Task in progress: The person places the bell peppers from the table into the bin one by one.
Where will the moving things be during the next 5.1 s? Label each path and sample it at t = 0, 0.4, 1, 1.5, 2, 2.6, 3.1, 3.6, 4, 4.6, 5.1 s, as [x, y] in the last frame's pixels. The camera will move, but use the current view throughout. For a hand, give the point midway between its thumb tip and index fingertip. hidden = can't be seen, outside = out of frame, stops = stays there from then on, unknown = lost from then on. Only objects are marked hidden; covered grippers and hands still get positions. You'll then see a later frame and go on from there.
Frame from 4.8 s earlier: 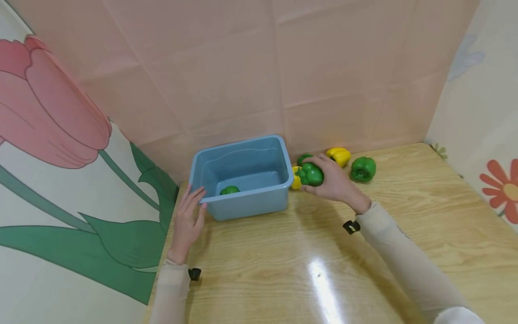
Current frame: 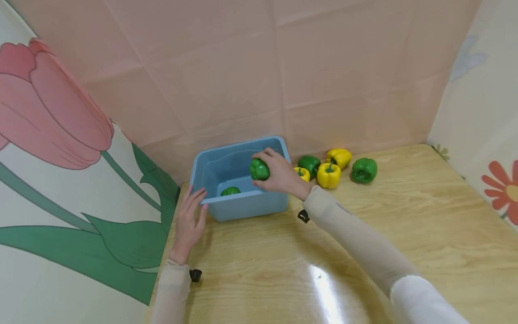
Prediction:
right hand: [260, 171] [259, 170] [260, 171] [261, 171] [260, 170] [264, 168] [270, 168] [276, 166] [283, 166] [291, 166] [296, 165]

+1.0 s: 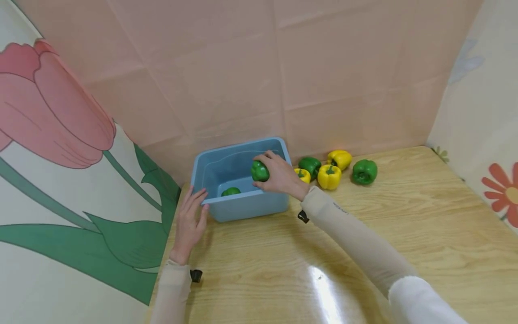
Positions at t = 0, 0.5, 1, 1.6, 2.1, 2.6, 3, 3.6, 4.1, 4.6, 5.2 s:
right hand: [261, 172] [261, 172] [261, 171] [264, 169] [271, 168] [277, 167] [284, 166] [292, 167] [297, 165] [301, 164] [304, 164]

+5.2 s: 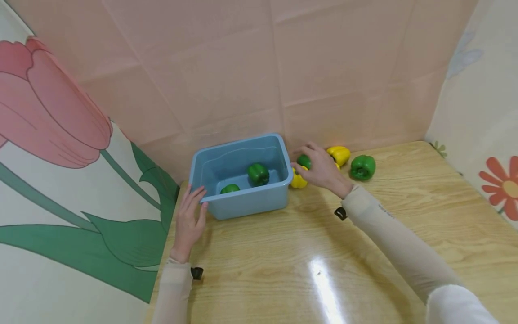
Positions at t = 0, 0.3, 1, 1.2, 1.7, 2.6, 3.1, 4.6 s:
right hand: [302, 161] [304, 160] [309, 161] [311, 161] [314, 161] [319, 163] [321, 164] [326, 167]

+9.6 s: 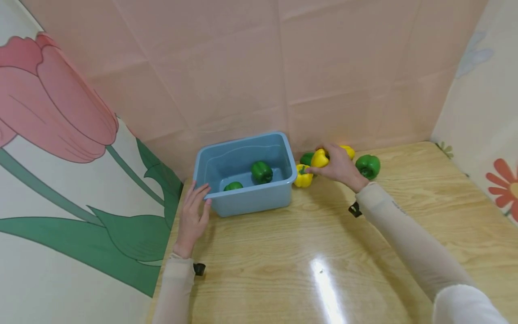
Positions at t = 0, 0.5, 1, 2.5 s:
yellow bell pepper: [321, 159] [316, 156] [314, 154] [304, 148]
right hand: [321, 161] [320, 157] [319, 154] [311, 147]

